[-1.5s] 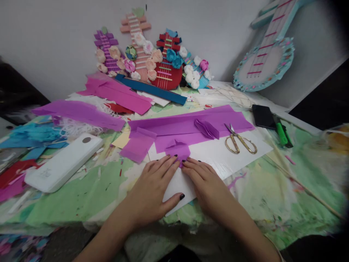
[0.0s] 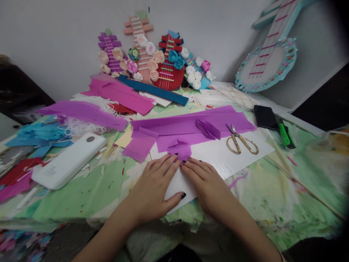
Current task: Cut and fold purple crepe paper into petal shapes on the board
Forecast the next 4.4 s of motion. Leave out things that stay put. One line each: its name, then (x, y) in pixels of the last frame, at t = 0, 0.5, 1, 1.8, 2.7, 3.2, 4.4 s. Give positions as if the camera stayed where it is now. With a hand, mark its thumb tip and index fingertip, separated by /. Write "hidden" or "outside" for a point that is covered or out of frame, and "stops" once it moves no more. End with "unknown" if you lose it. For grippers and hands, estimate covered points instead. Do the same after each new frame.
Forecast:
left hand: (181, 192)/(182, 162) (180, 190)/(180, 162) (178, 178)/(171, 154) (182, 192)/(184, 171) (182, 192)/(184, 169) (182, 193)/(185, 170) (182, 193)/(187, 171)
right hand: (195, 182)/(181, 167) (194, 182)/(181, 168) (193, 181)/(180, 169) (193, 160)/(186, 159) (189, 161)/(188, 162) stops

